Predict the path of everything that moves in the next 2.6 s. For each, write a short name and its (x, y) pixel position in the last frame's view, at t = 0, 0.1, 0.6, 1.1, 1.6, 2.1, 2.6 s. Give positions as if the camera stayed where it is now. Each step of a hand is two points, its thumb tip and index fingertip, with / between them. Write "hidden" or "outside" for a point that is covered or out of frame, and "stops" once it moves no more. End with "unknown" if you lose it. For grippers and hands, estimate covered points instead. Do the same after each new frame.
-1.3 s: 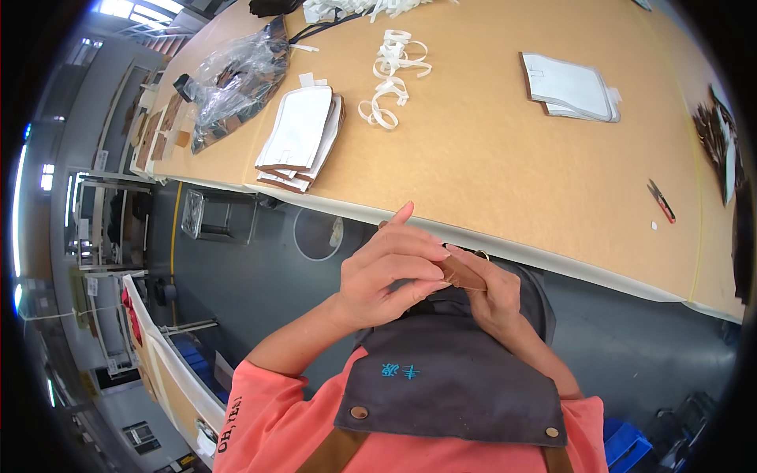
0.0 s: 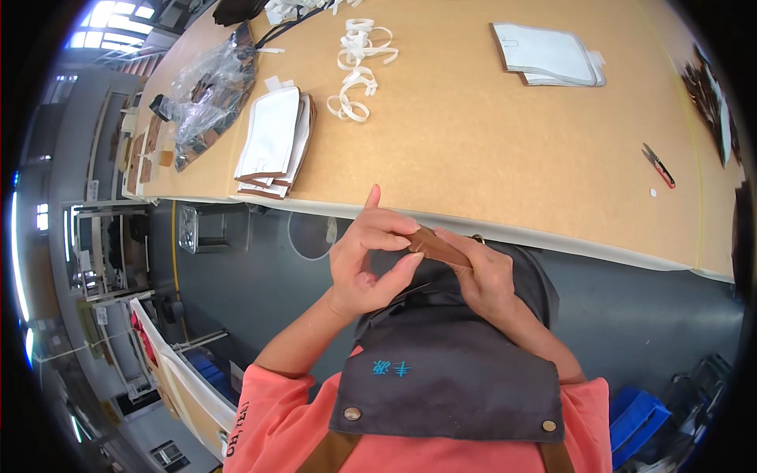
white panel with brown leather edging: (433, 248) (435, 250) (448, 265) (465, 236) (454, 227) (448, 210) (522, 166)
left hand: (414, 258)/(402, 246) (422, 263)/(408, 250) (454, 279)/(448, 280) (418, 244)/(369, 191) (412, 210)/(399, 181) (410, 180)/(400, 155) (464, 223)/(444, 166)
right hand: (449, 255)/(444, 230) (451, 256)/(447, 230) (462, 257)/(455, 237) (472, 252)/(470, 230) (477, 244)/(475, 225) (472, 227)/(470, 204) (549, 184)/(526, 154)

